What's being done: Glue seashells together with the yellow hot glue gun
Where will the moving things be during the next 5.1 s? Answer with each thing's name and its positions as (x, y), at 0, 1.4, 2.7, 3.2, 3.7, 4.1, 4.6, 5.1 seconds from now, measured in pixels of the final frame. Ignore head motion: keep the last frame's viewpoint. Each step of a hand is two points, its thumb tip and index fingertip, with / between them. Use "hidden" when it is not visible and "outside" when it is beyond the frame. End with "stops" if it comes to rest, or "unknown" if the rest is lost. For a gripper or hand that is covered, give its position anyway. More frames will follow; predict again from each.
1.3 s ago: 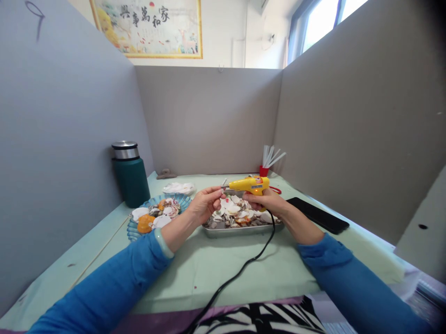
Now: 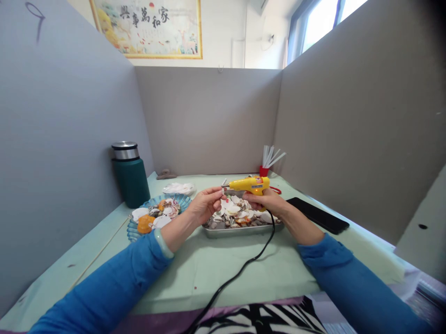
yellow hot glue gun: (252, 186) (250, 187) (248, 208) (246, 209) stops
small pinkish seashell piece: (223, 191) (218, 188) (217, 188) (208, 183) (213, 186) (222, 192) stops
left hand: (225, 193)/(225, 191) (222, 190)/(220, 189) (221, 189)/(219, 190) (212, 184)/(210, 184) (216, 186)/(215, 187) (226, 193)/(225, 194) stops
right hand: (244, 197)/(248, 200) (242, 198)/(246, 200) (247, 206)/(247, 200) (209, 212)/(210, 208) (224, 191)/(223, 191) (232, 184)/(226, 180) (228, 191)/(228, 189) (227, 192)/(228, 191)

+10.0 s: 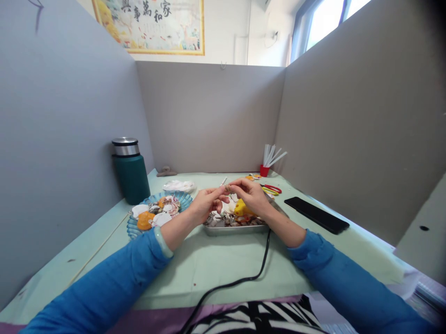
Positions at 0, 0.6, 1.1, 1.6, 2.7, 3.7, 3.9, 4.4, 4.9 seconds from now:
yellow hot glue gun: (242, 208) (242, 208) (242, 208) (242, 208) (242, 208) (253, 187) (256, 179) (254, 191) (251, 199)
small pinkish seashell piece: (227, 188) (227, 187) (227, 187) (210, 176) (161, 195) hidden hidden hidden hidden
tiny pale seashell: (229, 186) (228, 186) (228, 185) (211, 174) (162, 194) hidden hidden hidden hidden
left hand: (225, 187)/(231, 196) (224, 187)/(231, 194) (225, 187)/(231, 195) (210, 177)/(211, 182) (161, 197)/(162, 198) (220, 214)/(223, 212) stops
right hand: (232, 187)/(229, 189) (232, 186)/(227, 187) (231, 188)/(227, 189) (235, 183)/(232, 180) (236, 183)/(231, 186) (254, 189)/(249, 185) (255, 184)/(250, 177) (254, 201)/(247, 193) (252, 208)/(248, 199)

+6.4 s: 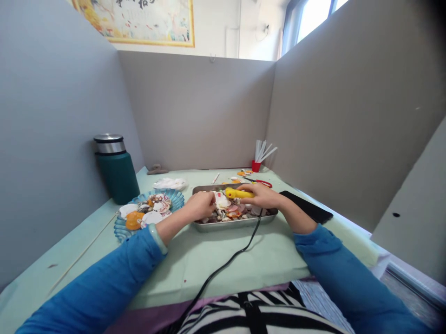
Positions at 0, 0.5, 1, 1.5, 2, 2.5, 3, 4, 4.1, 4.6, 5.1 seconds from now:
yellow hot glue gun: (239, 194) (239, 178) (242, 176) (247, 176) (242, 184) (241, 182) (241, 182) (241, 183) (241, 183) (242, 179) (243, 177)
left hand: (212, 206)/(213, 204) (214, 199)/(216, 198) (211, 197)/(212, 197) (209, 204)/(213, 202) (210, 203)/(216, 203) (224, 213)/(225, 210) (225, 210)/(227, 210) (228, 210)/(229, 210) (226, 209)/(227, 210) (226, 200)/(227, 201) (228, 196)/(226, 196)
right hand: (241, 201)/(236, 192) (242, 187)/(237, 181) (240, 184)/(241, 185) (241, 189)/(246, 194) (239, 194)/(239, 191) (239, 193)/(239, 191) (239, 193)/(239, 191) (238, 194)/(239, 191) (238, 194)/(239, 191) stops

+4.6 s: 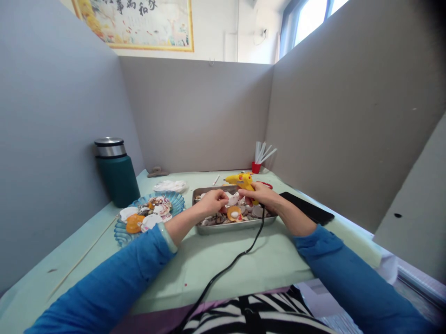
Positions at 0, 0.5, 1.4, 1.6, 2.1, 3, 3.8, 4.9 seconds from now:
flat white scallop shell: (233, 199) (235, 198) (235, 190) (235, 189) (231, 190) (235, 196) (220, 192) (215, 190)
left hand: (226, 202)/(228, 203) (229, 198)/(227, 198) (222, 189)/(220, 188) (227, 198)/(220, 193) (230, 195)/(229, 200) (234, 200)/(232, 203) (221, 196)/(219, 198) (219, 193)/(218, 196)

